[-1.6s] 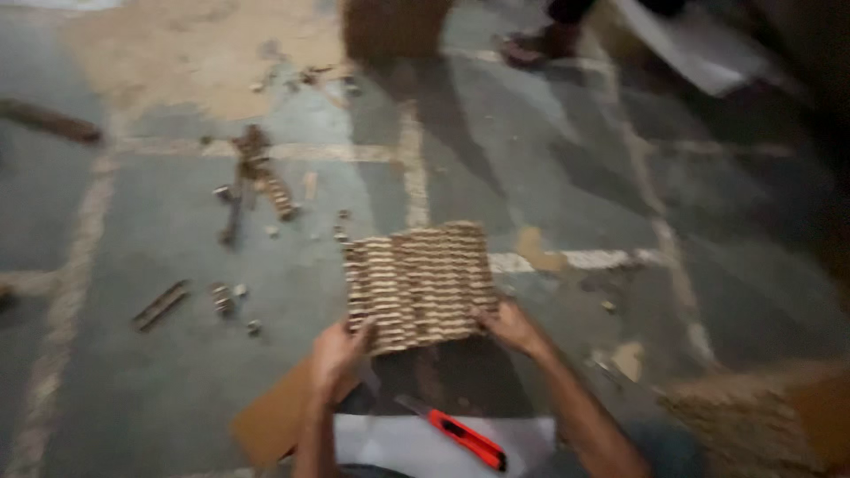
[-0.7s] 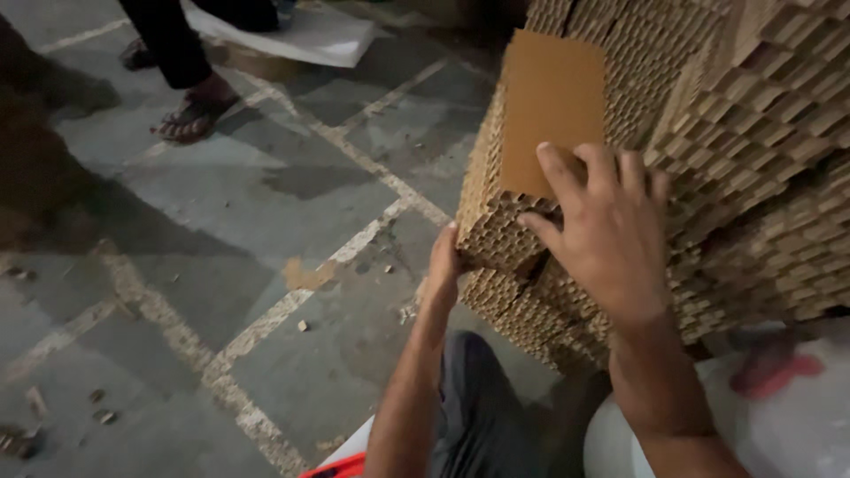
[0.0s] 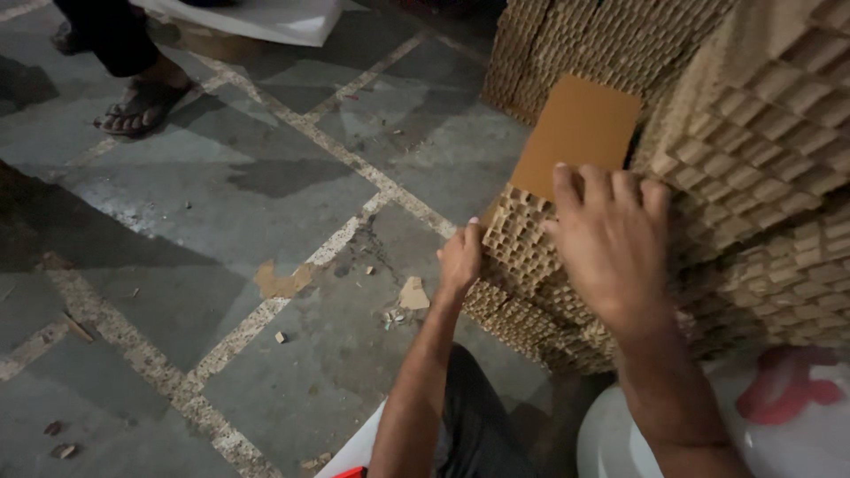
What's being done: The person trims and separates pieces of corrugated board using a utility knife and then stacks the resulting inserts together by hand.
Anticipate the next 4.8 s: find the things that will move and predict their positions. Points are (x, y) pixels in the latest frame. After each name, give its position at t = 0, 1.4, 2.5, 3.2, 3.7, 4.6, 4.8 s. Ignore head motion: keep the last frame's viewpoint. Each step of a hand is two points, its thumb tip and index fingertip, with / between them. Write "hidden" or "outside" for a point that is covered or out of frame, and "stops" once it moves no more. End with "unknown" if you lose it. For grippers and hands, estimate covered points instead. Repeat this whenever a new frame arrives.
stack of honeycomb cardboard inserts: (564, 186) (569, 168) (562, 144) hidden hidden hidden hidden
red utility knife: (351, 473) hidden hidden (336, 455) (310, 465) (265, 437) (263, 446)
small rectangular cardboard insert: outside outside outside outside outside (228, 440) (228, 440)
left hand: (472, 219)/(480, 230) (497, 272)/(488, 208) (497, 194)/(479, 150) outside outside outside outside
right hand: (543, 221)/(561, 160) (500, 311)/(535, 283) (501, 307)/(527, 278) (347, 463)/(331, 440) (335, 462)/(321, 445) (282, 457)/(274, 430) (292, 464)/(287, 438)

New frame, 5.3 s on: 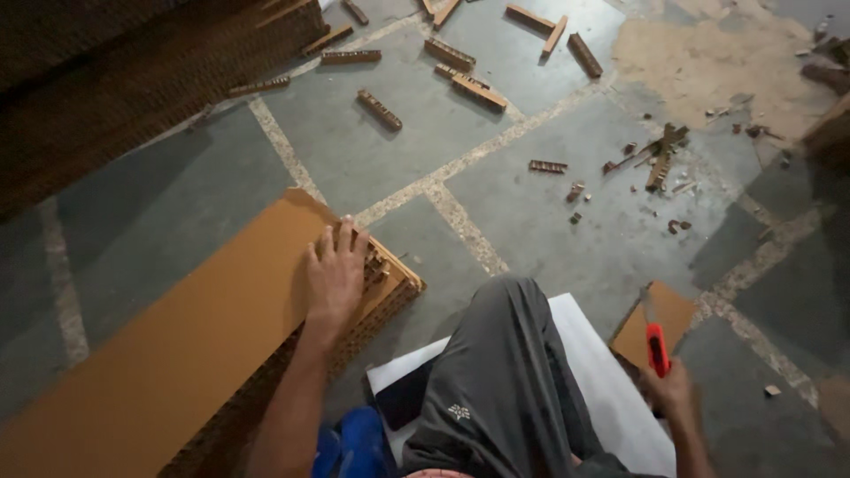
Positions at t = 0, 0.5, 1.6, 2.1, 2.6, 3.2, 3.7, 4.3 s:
red utility knife: (656, 345) (646, 337) outside outside (836, 435) (717, 405) (707, 387) (713, 394)
small rectangular cardboard insert: (652, 327) (660, 321) (671, 357) stops
long honeycomb cardboard strip: (173, 352) (157, 320) (549, 207) (530, 199) (529, 191) (543, 204) (538, 195) (531, 197)
left hand: (354, 258)/(361, 224) (247, 337)/(222, 318) outside (750, 341)/(749, 303) (707, 319)/(704, 304) (727, 324)/(721, 309) (730, 324)/(722, 305) (735, 329)/(728, 311)
right hand: (643, 366)/(655, 367) (642, 361)/(657, 354) outside outside (798, 434)/(812, 432) (701, 408)/(734, 407) (684, 388)/(708, 394) (691, 398)/(706, 399)

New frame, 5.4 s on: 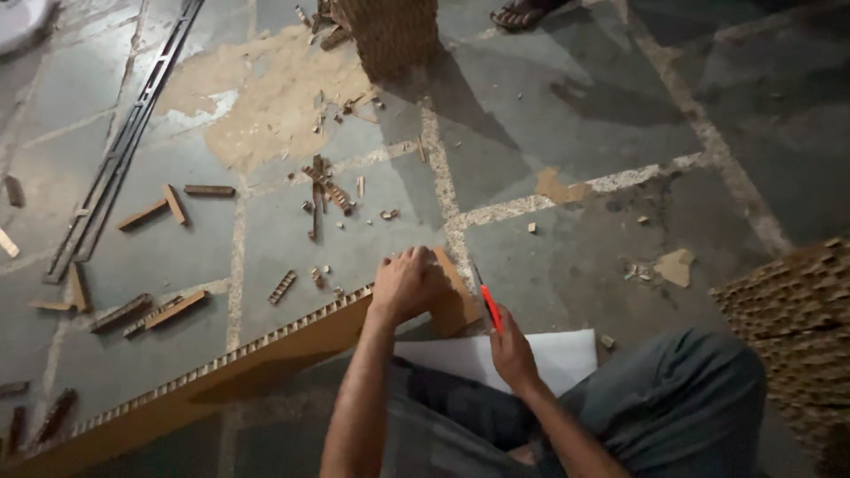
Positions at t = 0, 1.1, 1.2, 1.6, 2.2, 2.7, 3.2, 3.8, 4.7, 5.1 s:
red utility knife: (489, 304) (473, 307) (470, 309) (458, 293) (456, 294) (455, 292) (472, 296) (465, 301) (498, 311) (477, 317)
long honeycomb cardboard strip: (232, 378) (252, 361) (248, 361) (260, 357) (263, 353) (259, 357) (254, 359) (226, 376) (281, 363) (252, 400)
left hand: (432, 273)/(423, 262) (429, 268)/(421, 258) (430, 271)/(421, 260) (429, 273)/(421, 262) (428, 273)/(420, 262) (425, 267)/(416, 259) (425, 267)/(417, 256) (425, 266)/(416, 255) (432, 301)/(417, 285) (433, 348)/(424, 335)
right hand: (493, 329)/(497, 305) (481, 337)/(474, 308) (485, 340)/(480, 319) (472, 325)/(462, 296) (475, 328)/(462, 301) (474, 319)/(461, 301) (480, 328)/(477, 300) (482, 325)/(473, 306) (494, 330)/(496, 315) (472, 328)/(473, 324)

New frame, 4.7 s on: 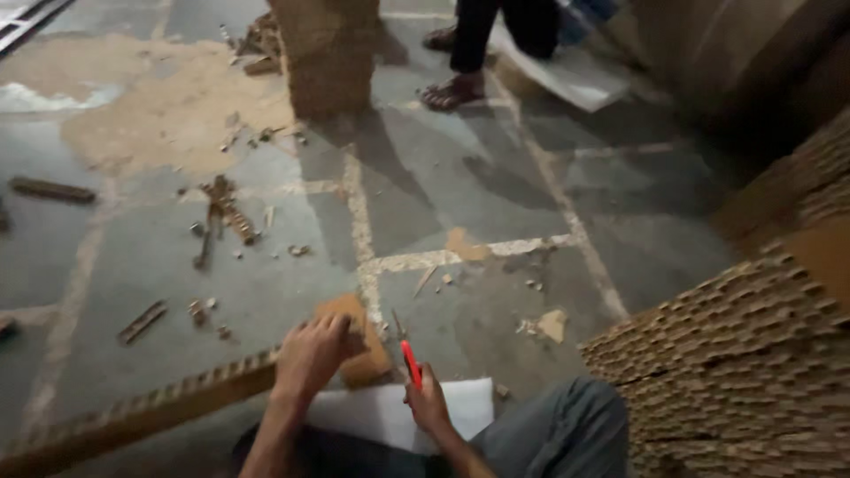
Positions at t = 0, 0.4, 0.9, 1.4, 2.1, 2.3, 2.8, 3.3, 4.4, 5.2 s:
red utility knife: (410, 362) (391, 367) (396, 359) (451, 360) (381, 360) (452, 366) (466, 342) (437, 355) (360, 321) (387, 379)
long honeycomb cardboard strip: (166, 409) (130, 452) outside outside (83, 460) (98, 460) (111, 424) (120, 425) (118, 427) (96, 440)
left hand: (355, 346)/(341, 328) (358, 393)/(350, 378) (358, 410)/(349, 394) (330, 392)/(322, 384) (298, 375)/(284, 363) (306, 364)/(290, 358) (326, 332)/(315, 314) (336, 325)/(326, 315) (331, 324)/(319, 309) (328, 326)/(314, 315)
right hand: (405, 381)/(408, 367) (386, 378)/(385, 375) (385, 366)/(379, 367) (436, 348)/(440, 349) (371, 386)/(368, 369) (439, 377)/(438, 371) (452, 352)/(453, 352) (433, 372)/(437, 354) (369, 355)/(362, 315) (398, 393)/(390, 371)

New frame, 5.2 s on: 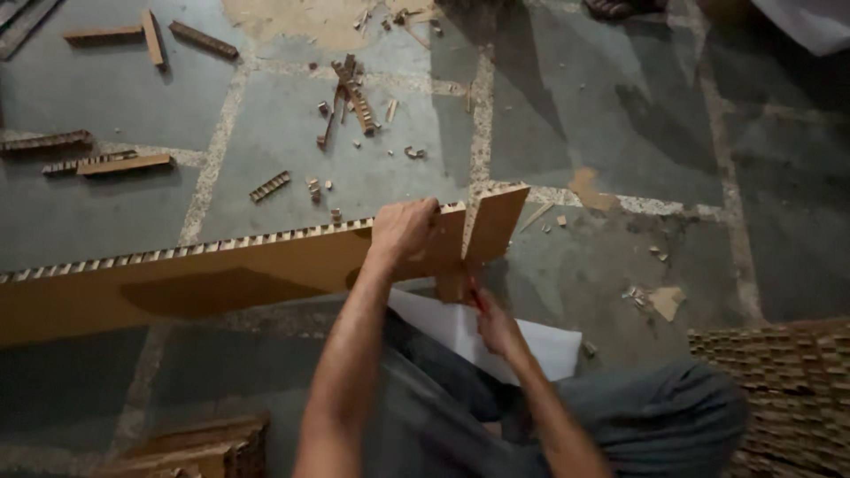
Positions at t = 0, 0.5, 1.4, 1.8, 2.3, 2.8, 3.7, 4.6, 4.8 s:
red utility knife: (475, 295) (475, 292) (501, 277) (512, 221) (542, 260) (479, 242) (476, 300) (509, 266) (484, 244)
long honeycomb cardboard strip: (232, 276) (222, 271) (197, 298) (197, 305) (239, 281) (242, 281) (253, 282) (233, 287) (235, 289)
small rectangular cardboard insert: (495, 223) (492, 223) (490, 182) (503, 171) (492, 164) stops
left hand: (442, 229)/(430, 215) (444, 220)/(437, 211) (387, 241)/(381, 232) (370, 259)/(361, 250) (446, 225)/(434, 214) (444, 225)/(431, 211) (442, 228)/(430, 217) (434, 220)/(431, 214) (442, 225)/(432, 215)
right hand: (484, 311)/(480, 289) (482, 320)/(477, 287) (501, 294)/(509, 262) (513, 241)/(516, 212) (529, 281)/(551, 252) (482, 278)/(486, 240) (477, 314)/(476, 308) (502, 288)/(517, 253) (484, 281)/(490, 243)

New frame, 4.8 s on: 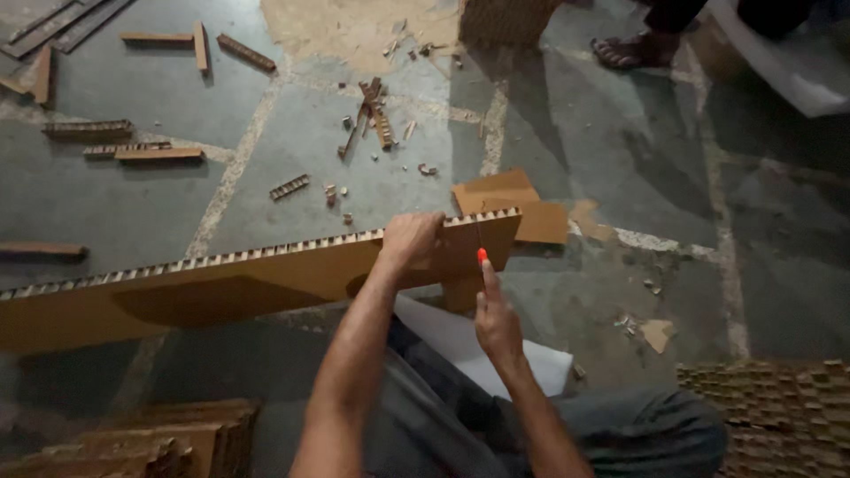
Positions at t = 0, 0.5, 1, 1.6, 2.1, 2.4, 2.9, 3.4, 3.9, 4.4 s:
red utility knife: (482, 260) (480, 254) (474, 243) (475, 305) (476, 297) (512, 279) (530, 280) (479, 258) (474, 245) (475, 298)
long honeycomb cardboard strip: (246, 283) (252, 283) (261, 279) (235, 284) (223, 281) (219, 290) (246, 290) (257, 282) (263, 285) (265, 282)
small rectangular cardboard insert: hidden hidden hidden hidden (493, 229) (526, 180) (585, 163) stops
right hand: (480, 295)/(488, 259) (480, 291)/(484, 252) (475, 282)/(477, 241) (478, 321)/(473, 290) (478, 320)/(475, 295) (505, 302)/(514, 271) (517, 300)/(540, 268) (477, 292)/(483, 255) (475, 281)/(480, 242) (476, 317)/(475, 281)

